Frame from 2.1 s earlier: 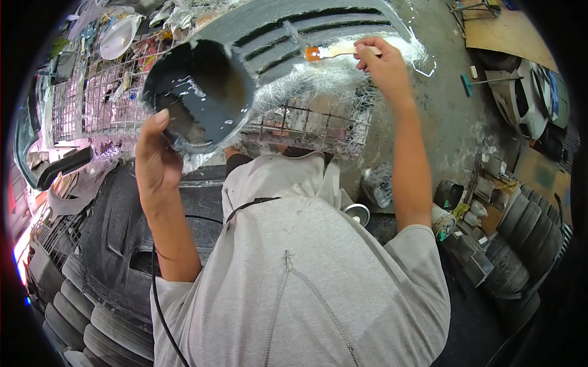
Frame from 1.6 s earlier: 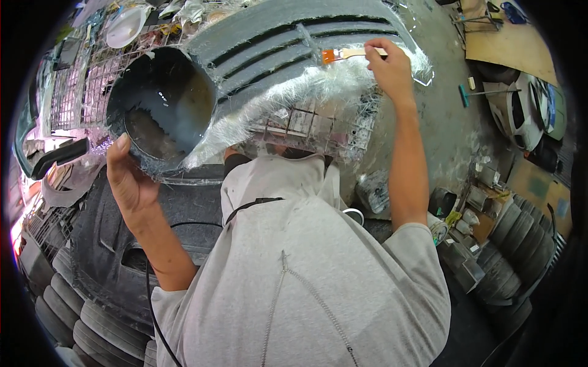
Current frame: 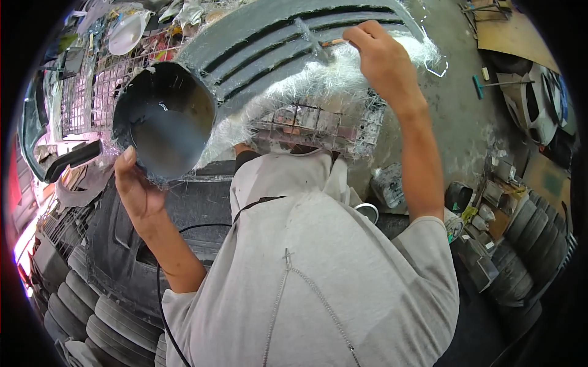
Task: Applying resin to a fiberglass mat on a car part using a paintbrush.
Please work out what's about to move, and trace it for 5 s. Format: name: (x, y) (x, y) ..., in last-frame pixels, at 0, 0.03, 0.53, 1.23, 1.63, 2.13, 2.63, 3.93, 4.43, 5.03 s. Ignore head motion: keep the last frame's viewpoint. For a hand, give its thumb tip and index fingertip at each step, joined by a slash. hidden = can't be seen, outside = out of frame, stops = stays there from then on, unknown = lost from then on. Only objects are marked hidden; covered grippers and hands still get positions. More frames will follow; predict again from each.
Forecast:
black plastic resin pot: (164, 120) (165, 119) (170, 116) (172, 102) (156, 97) (118, 128) (88, 139) (143, 127) (128, 124) (122, 128)
paintbrush with orange bristles: (341, 41) (339, 42) (353, 32) (175, 84) (182, 74) (242, 127) (212, 159) (208, 135) (248, 154) (232, 152)
left hand: (126, 152)/(139, 129) (126, 151)/(139, 129) (131, 148)/(142, 126) (126, 135)/(142, 116) (122, 115)/(138, 102) (88, 150)/(105, 130) (63, 163)/(74, 140) (121, 140)/(126, 119) (103, 141)/(111, 126) (100, 146)/(108, 129)
right hand: (357, 44)/(345, 38) (356, 45)/(344, 38) (368, 31)/(364, 24) (197, 67)/(201, 33) (190, 54)/(197, 49) (259, 122)/(263, 120) (215, 176)/(207, 169) (224, 132)/(230, 125) (256, 161)/(266, 156) (241, 152)/(247, 145)

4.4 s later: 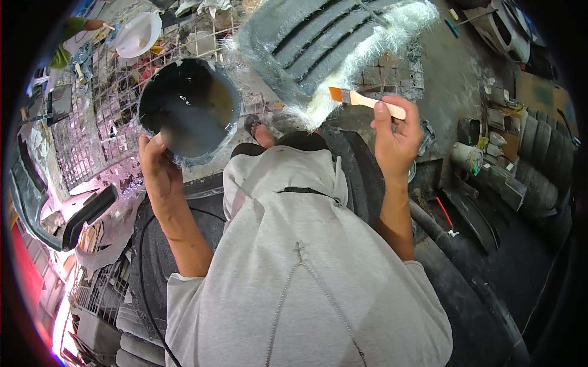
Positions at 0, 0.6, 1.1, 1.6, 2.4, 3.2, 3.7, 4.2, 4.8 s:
black plastic resin pot: (189, 110) (177, 120) (175, 134) (185, 156) (216, 74) (167, 88) (142, 148) (132, 151) (181, 86)
paintbrush with orange bristles: (366, 102) (343, 106) (287, 34) (283, 57) (262, 54) (390, 51) outside outside outside
left hand: (156, 137)/(160, 121) (149, 149)/(151, 130) (150, 167)/(150, 146) (171, 194)/(161, 171) (183, 95)/(179, 77) (136, 110)/(141, 96) (125, 177)/(130, 162) (113, 197)/(116, 174) (142, 124)/(150, 104)
right hand: (379, 105)/(384, 100) (358, 102)/(358, 96) (309, 44)/(296, 38) (288, 46)/(282, 44) (272, 49)/(268, 49) (412, 61)/(406, 56) outside outside outside/(362, 1)

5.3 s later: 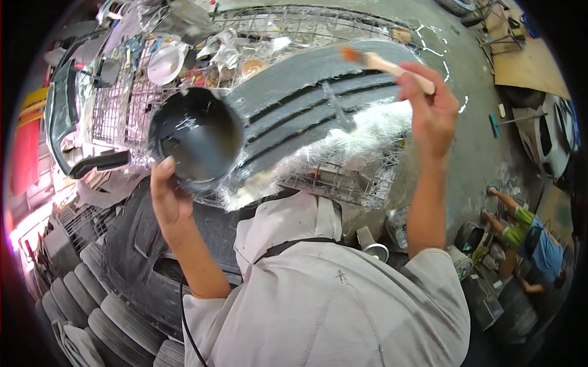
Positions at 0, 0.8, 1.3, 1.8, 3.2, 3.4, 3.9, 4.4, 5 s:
black plastic resin pot: (196, 139) (178, 142) (155, 147) (161, 157) (167, 160) (168, 157) (169, 153) stops
paintbrush with orange bristles: (386, 68) (317, 89) (234, 137) (390, 69) (359, 69) (341, 71) (392, 59) (360, 63) (397, 62)
left hand: (163, 162)/(174, 144) (152, 160)/(163, 150) (131, 169)/(141, 157) (137, 179)/(146, 168) (142, 184)/(150, 171) (142, 181)/(150, 168) stops
right hand: (404, 78)/(402, 70) (326, 89)/(328, 82) (237, 144)/(237, 134) (389, 71)/(393, 64) (370, 70)/(368, 63) (354, 70)/(351, 61) (403, 62)/(399, 56) (372, 62)/(368, 58) (408, 61)/(404, 58)

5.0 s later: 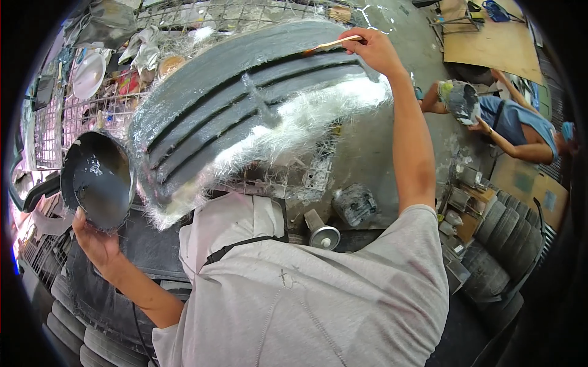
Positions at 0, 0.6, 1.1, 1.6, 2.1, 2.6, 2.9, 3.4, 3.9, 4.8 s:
black plastic resin pot: (97, 180) (100, 182) (93, 186) (86, 148) (95, 145) (100, 160) (94, 154) (103, 168) (118, 174) (98, 132)
paintbrush with orange bristles: (332, 44) (336, 41) (366, 35) (100, 117) (139, 172) (174, 210) (205, 220) (192, 244) (156, 212) (191, 210)
left hand: (78, 213)/(85, 196) (81, 214)/(86, 198) (77, 216)/(83, 198) (70, 171)/(72, 158) (79, 156)/(81, 141) (76, 165)/(85, 158) (68, 163)/(77, 150) (85, 175)/(91, 139) (103, 188)/(110, 134) (74, 135)/(76, 133)
right hand: (345, 42)/(340, 38) (350, 40)/(346, 35) (374, 34)/(371, 34) (104, 122)/(104, 111) (87, 173)/(90, 170) (190, 217)/(191, 211) (216, 223)/(218, 221) (202, 255)/(205, 251) (168, 221)/(169, 214) (202, 210)/(205, 209)

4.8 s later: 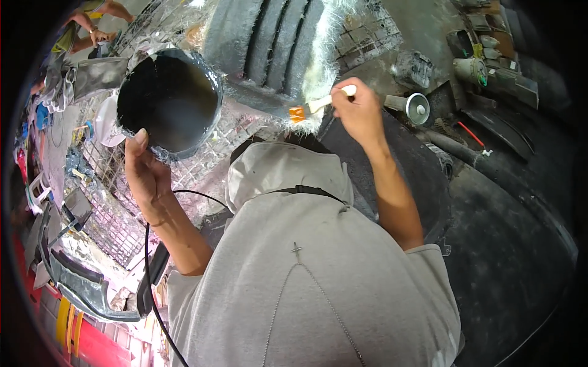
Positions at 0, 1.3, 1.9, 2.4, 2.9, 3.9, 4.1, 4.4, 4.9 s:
black plastic resin pot: (170, 103) (175, 119) (171, 131) (182, 120) (189, 136) (196, 145) (191, 154) (226, 136) (214, 169)
paintbrush with orange bristles: (322, 103) (333, 121) (324, 127) (348, 107) (342, 112) (218, 134) (241, 141) (343, 89) (328, 73)
left hand: (140, 129)/(140, 129) (147, 140)/(143, 139) (145, 154)/(143, 154) (150, 147)/(150, 141) (171, 154)/(161, 149) (183, 158)/(176, 148) (174, 171)/(168, 157) (201, 160)/(195, 143) (197, 205)/(201, 184)
right hand: (334, 91)/(333, 92) (351, 139)/(345, 123) (349, 143)/(337, 131) (364, 102)/(358, 100) (358, 110)/(356, 107) (223, 136)/(226, 132) (257, 135)/(257, 129) (363, 83)/(359, 79) (336, 63)/(337, 59)

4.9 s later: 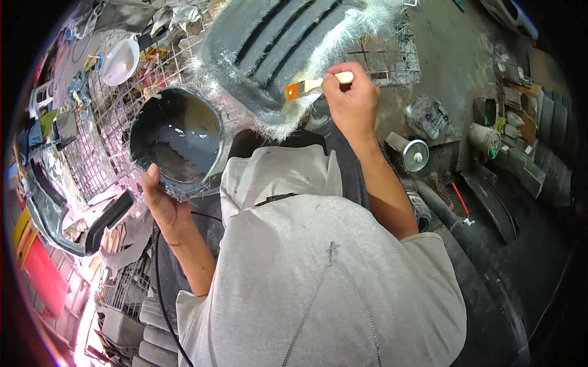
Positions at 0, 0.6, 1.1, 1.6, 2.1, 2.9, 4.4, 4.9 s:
black plastic resin pot: (177, 141) (190, 136) (192, 136) (218, 140) (225, 188) (239, 180) (244, 173) (247, 177)
paintbrush with orange bristles: (318, 84) (357, 65) (316, 98) (267, 82) (314, 91) (335, 72) (303, 84) (302, 94)
left hand: (150, 169)/(162, 151) (165, 159)/(173, 143) (170, 158)/(168, 143) (201, 177)/(202, 157) (221, 222)/(219, 202) (238, 215)/(226, 198) (237, 207)/(232, 193) (245, 207)/(237, 197)
right hand: (330, 76)/(333, 73) (366, 60)/(370, 59) (328, 110)/(321, 98) (277, 67)/(272, 65) (320, 79)/(320, 76) (355, 75)/(348, 62) (321, 76)/(311, 71) (329, 92)/(318, 91)

